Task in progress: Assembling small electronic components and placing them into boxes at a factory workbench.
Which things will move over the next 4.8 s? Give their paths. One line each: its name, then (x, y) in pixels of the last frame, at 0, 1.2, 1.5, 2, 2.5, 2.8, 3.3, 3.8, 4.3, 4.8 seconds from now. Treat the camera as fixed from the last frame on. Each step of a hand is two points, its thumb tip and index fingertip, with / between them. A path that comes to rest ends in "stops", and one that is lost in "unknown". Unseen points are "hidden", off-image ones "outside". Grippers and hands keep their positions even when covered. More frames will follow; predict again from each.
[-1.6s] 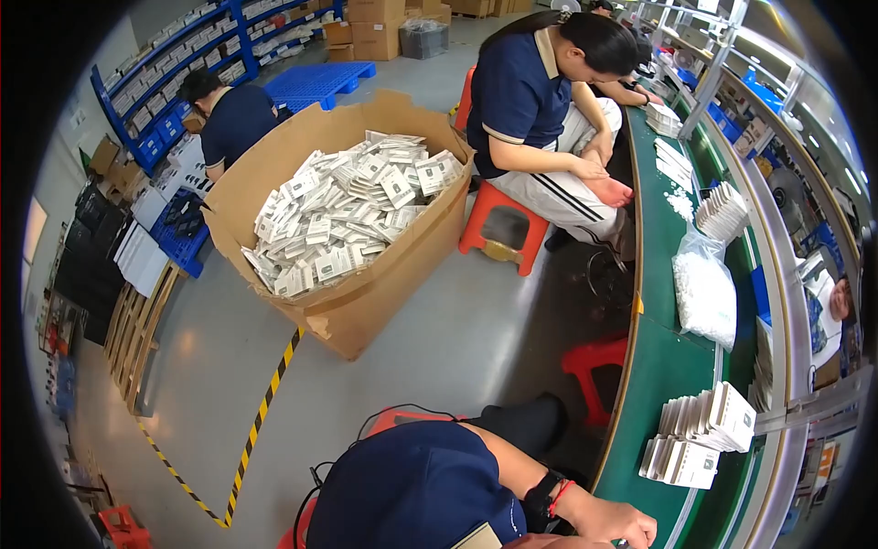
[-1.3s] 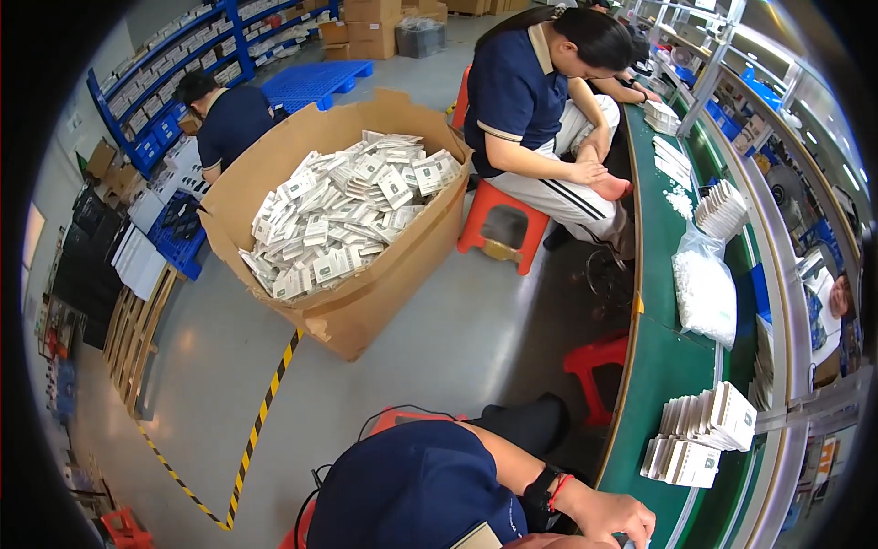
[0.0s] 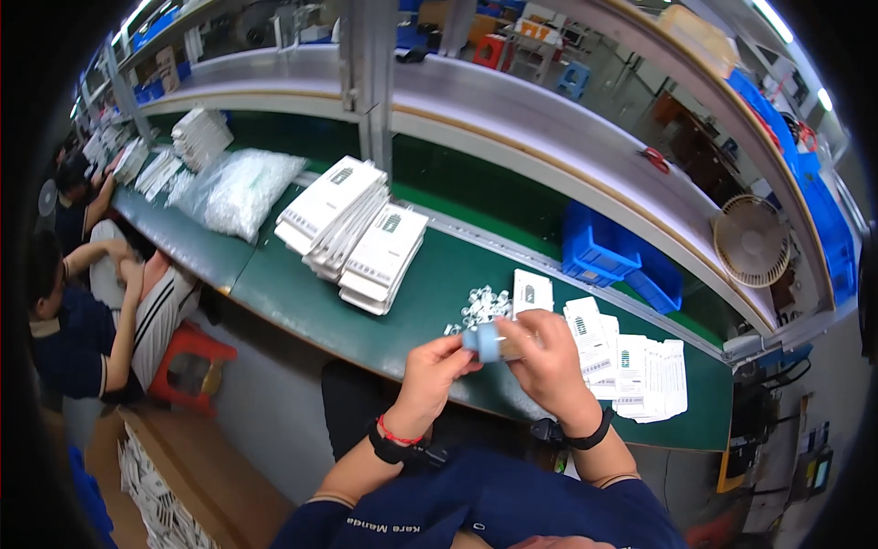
clear toothpick container with blue lid: (494, 342) (486, 357) (486, 362) (555, 321) (704, 205) stops
wooden toothpick: hidden hidden hidden (428, 353) (402, 350) (404, 354) (466, 351) (551, 304) (603, 412) (574, 414)
left hand: (467, 350)/(476, 337) (467, 361)/(477, 349) (467, 365)/(477, 353) (407, 343)/(412, 331) (378, 338)/(383, 329) (383, 342)/(388, 332) (450, 344)/(457, 330) (469, 287)/(473, 264) (473, 254)/(482, 256) (462, 248)/(469, 255)
right hand: (513, 358)/(504, 323) (476, 386)/(489, 344) (473, 390)/(487, 346) (532, 341)/(553, 298) (682, 205)/(700, 192) (676, 210)/(709, 203) (478, 370)/(474, 354) (557, 324)/(564, 312) (588, 390)/(606, 386) (562, 383)/(568, 387)

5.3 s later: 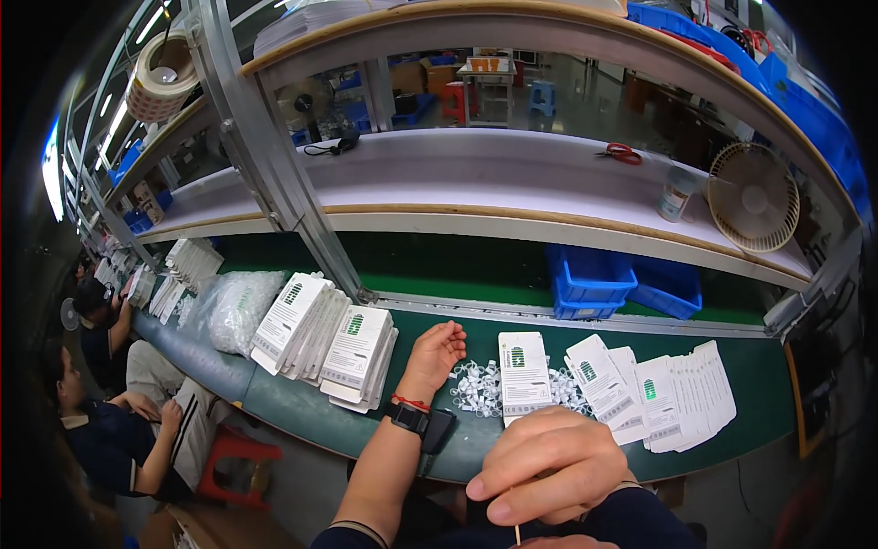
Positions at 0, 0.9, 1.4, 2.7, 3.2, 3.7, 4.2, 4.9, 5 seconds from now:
wooden toothpick: (517, 531) (514, 490) (427, 447) outside outside (342, 519) (345, 514) (352, 518) (355, 517)
right hand: (513, 496)/(493, 504) (510, 462)/(493, 477) (425, 435)/(404, 439) outside outside/(298, 539) (342, 538)/(321, 509) (348, 529)/(321, 502) (351, 538)/(324, 509) (342, 542)/(323, 509)

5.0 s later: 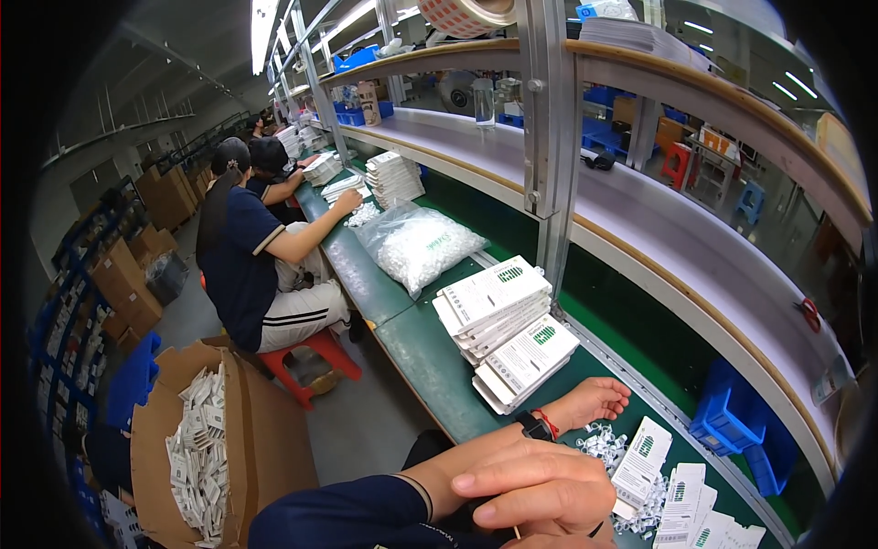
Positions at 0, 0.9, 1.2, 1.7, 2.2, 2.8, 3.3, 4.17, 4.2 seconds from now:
wooden toothpick: (517, 533) (507, 533) (508, 532) (501, 526) (464, 544) (457, 546) hidden hidden hidden
right hand: outside/(482, 508) outside/(481, 513) outside/(487, 518) outside/(476, 506) outside/(438, 519) (453, 540)/(443, 514) (455, 488)/(434, 484) unknown

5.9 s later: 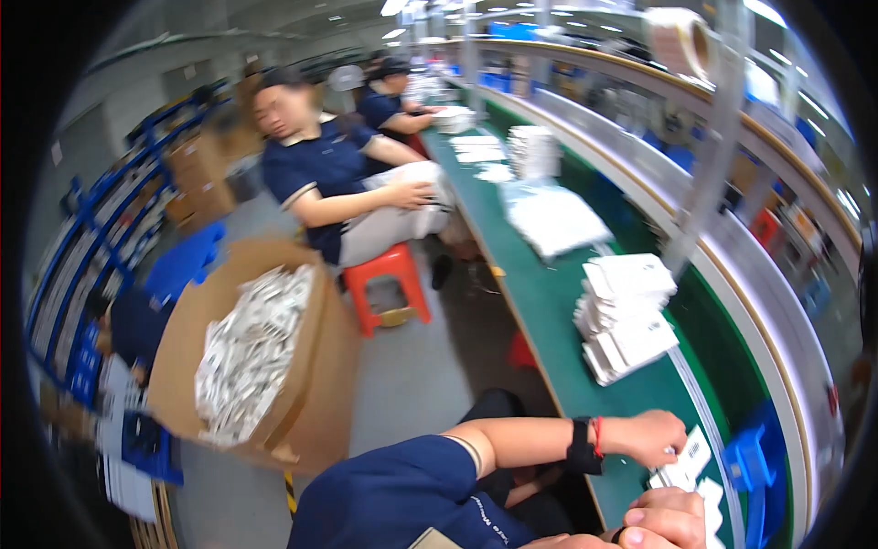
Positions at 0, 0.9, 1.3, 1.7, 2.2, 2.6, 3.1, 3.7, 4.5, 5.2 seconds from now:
left hand: (668, 463)/(670, 456) (672, 416)/(675, 411) stops
right hand: (605, 548)/(615, 538) outside (678, 518)/(675, 520) (684, 495)/(693, 484) (673, 515)/(691, 486) (669, 511)/(685, 491) (665, 514)/(684, 487) (677, 515)/(700, 478) (672, 514)/(697, 480) (675, 517)/(697, 488)

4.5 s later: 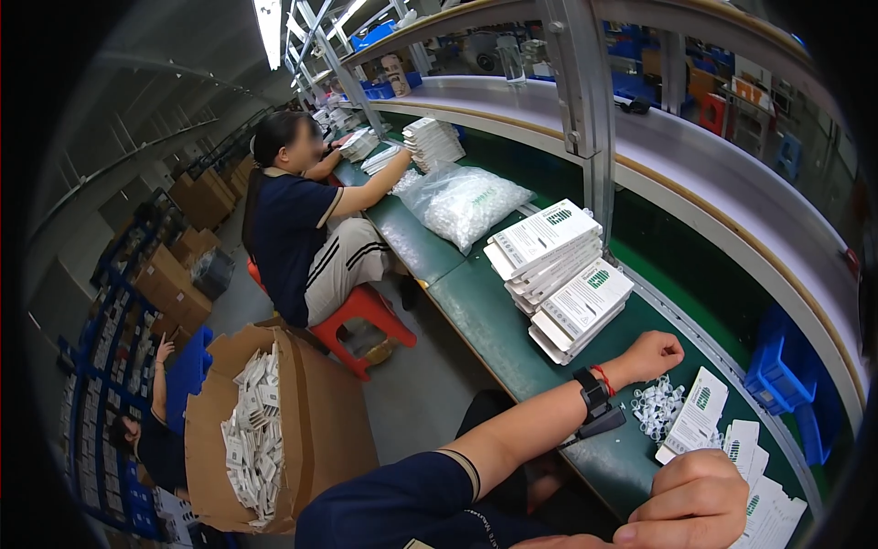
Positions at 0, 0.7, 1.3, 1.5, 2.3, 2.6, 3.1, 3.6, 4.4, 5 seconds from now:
right hand: outside/(634, 530) outside/(635, 540) outside/(628, 540) outside/(631, 537) outside/(628, 535) (620, 538)/(622, 514) (622, 523)/(607, 520) (621, 517)/(607, 515) (608, 522)/(606, 516) (633, 537)/(615, 521)

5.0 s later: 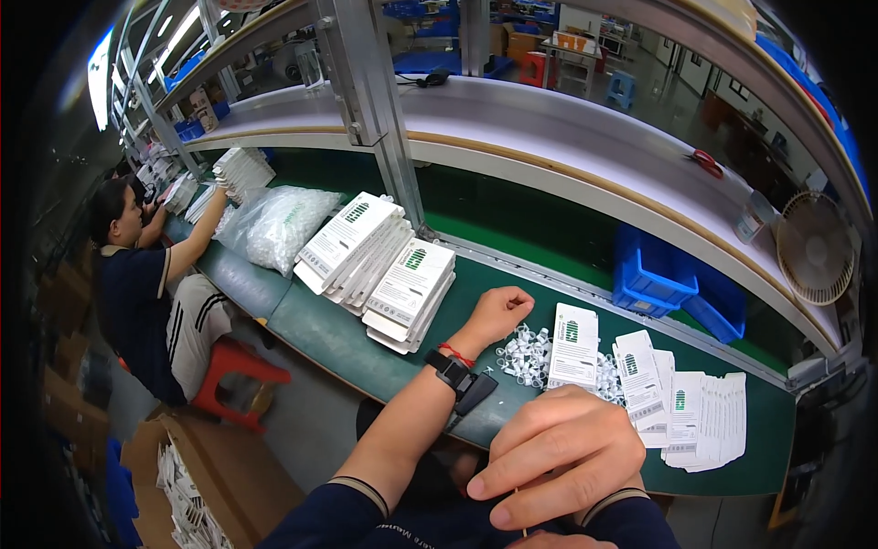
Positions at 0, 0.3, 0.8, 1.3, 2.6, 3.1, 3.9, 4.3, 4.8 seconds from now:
wooden toothpick: (523, 522) (526, 513) (520, 522) (526, 523) (548, 545) outside (691, 483) hidden hidden
left hand: (530, 307)/(531, 305) (528, 306)/(528, 304) (528, 306)/(528, 304) (528, 306)/(528, 304) (524, 306)/(525, 303) (524, 305)/(525, 302) (520, 313)/(520, 308) (522, 328)/(525, 322) (532, 323)/(531, 319)
right hand: (530, 511)/(500, 503) (515, 488)/(502, 480) (528, 507)/(506, 501) (525, 509)/(509, 504) (554, 508)/(543, 510) (570, 525)/(548, 528) (687, 497)/(684, 497) (703, 500)/(716, 496) (595, 320)/(620, 307)

